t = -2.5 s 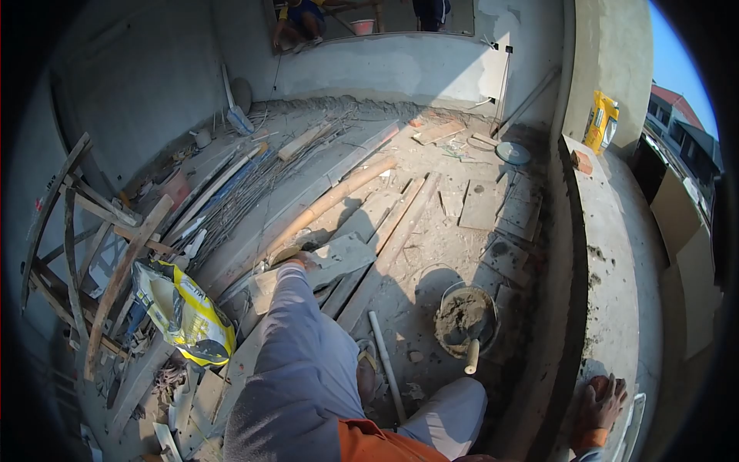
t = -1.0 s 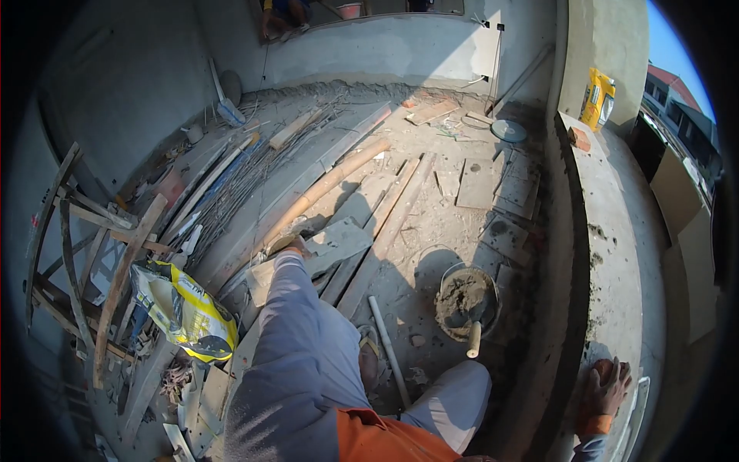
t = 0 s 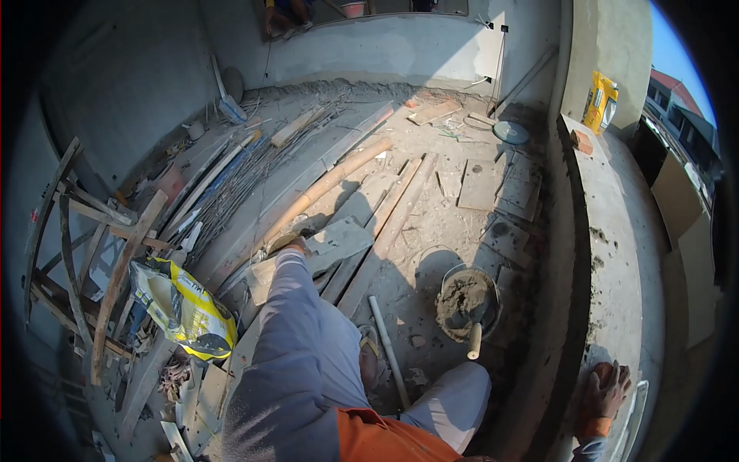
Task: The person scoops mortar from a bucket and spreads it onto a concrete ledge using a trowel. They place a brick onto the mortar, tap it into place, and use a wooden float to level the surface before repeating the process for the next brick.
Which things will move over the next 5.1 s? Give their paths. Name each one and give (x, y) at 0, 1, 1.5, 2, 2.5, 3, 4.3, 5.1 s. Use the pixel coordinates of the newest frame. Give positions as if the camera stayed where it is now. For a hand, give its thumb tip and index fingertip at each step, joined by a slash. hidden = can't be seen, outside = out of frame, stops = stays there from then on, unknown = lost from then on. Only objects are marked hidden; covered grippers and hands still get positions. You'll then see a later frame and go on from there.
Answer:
wooden plastering float: (314, 254) (313, 253) (322, 252) (437, 233) (462, 262) (399, 239) (293, 252) (290, 255)
left hand: (311, 258)/(301, 240) (295, 255)/(293, 249) (321, 258)/(312, 241) (430, 258)/(428, 240) (456, 286)/(456, 276) (403, 248)/(395, 229) (291, 270)/(275, 243) (409, 326)/(422, 303)

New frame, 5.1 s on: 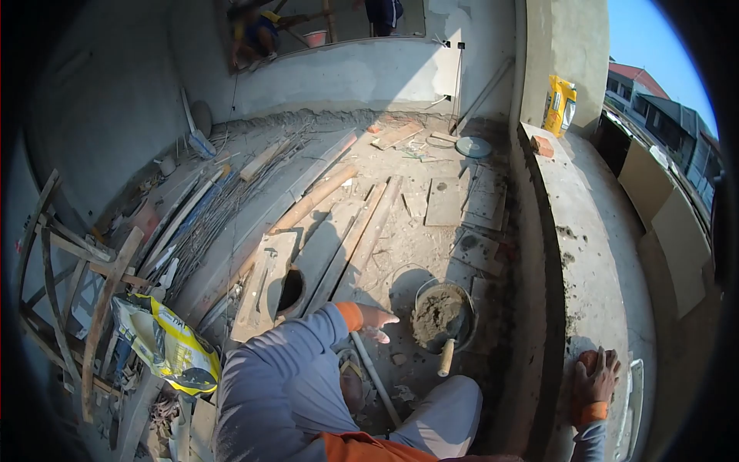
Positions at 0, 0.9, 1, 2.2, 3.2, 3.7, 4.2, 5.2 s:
left hand: (383, 342)/(395, 319) (393, 335)/(400, 312) (394, 335)/(403, 311) (396, 342)/(403, 318) (399, 335)/(406, 311) (407, 318)/(410, 290) (408, 315)/(412, 290) (451, 288)/(444, 270)

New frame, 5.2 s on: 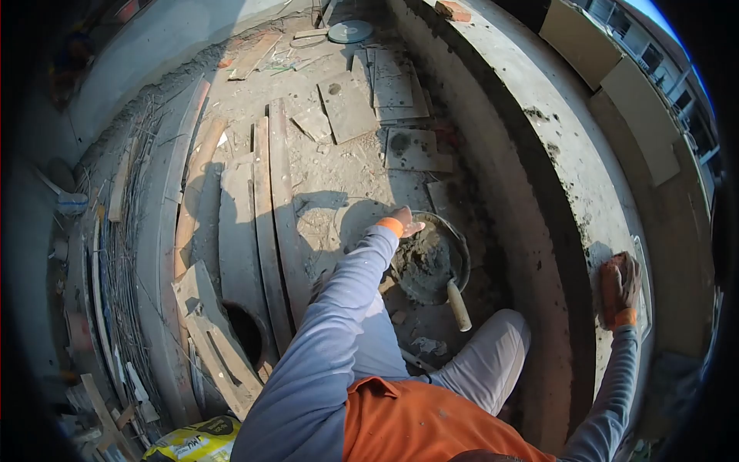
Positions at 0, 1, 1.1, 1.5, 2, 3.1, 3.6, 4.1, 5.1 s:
black mortar bucket: (430, 259) (430, 259) (430, 259) (430, 259) (390, 198) stops
wooden-handled trowel: (451, 286) (451, 286) (451, 286) (451, 286) (451, 286) (404, 167) (395, 168) (391, 159) (406, 166)
left hand: (424, 225)/(401, 202) (414, 158)/(405, 175) (408, 152)/(403, 171) (374, 156)/(377, 164) (348, 188)/(346, 193) (345, 193)/(360, 208) (340, 191)/(354, 206) stops
right hand: (614, 268)/(627, 253) (617, 270)/(628, 254) (616, 269)/(628, 253) (617, 268)/(629, 252) (609, 261)/(621, 245) (433, 180)/(436, 175) (429, 175)/(425, 171) (419, 161)/(416, 160) (427, 182)/(434, 175)

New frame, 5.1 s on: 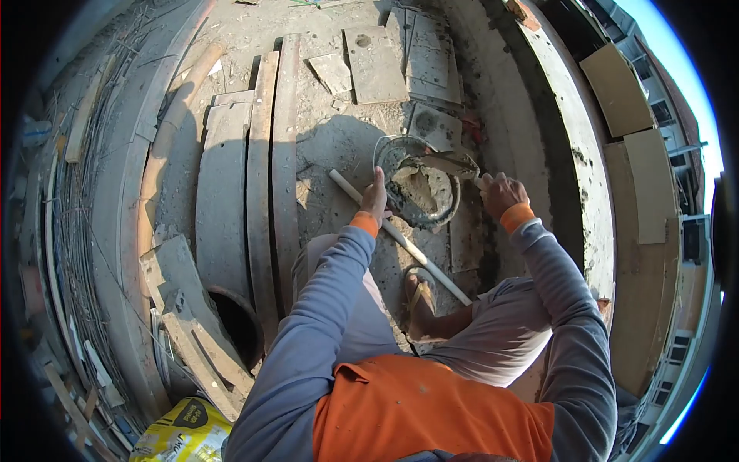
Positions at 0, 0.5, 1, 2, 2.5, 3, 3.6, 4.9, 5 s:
wooden-handled trowel: (457, 166) (442, 206) (430, 186) (445, 177) (462, 187) (448, 206) (524, 189) (575, 212) (561, 195)
right hand: (480, 194)/(486, 188) (453, 219)/(458, 222) (462, 207)/(466, 198) (469, 193)/(464, 186) (493, 204)/(496, 199) (477, 229)/(478, 221) (557, 249)/(554, 246) (574, 254)/(585, 246) (574, 244)/(578, 237)

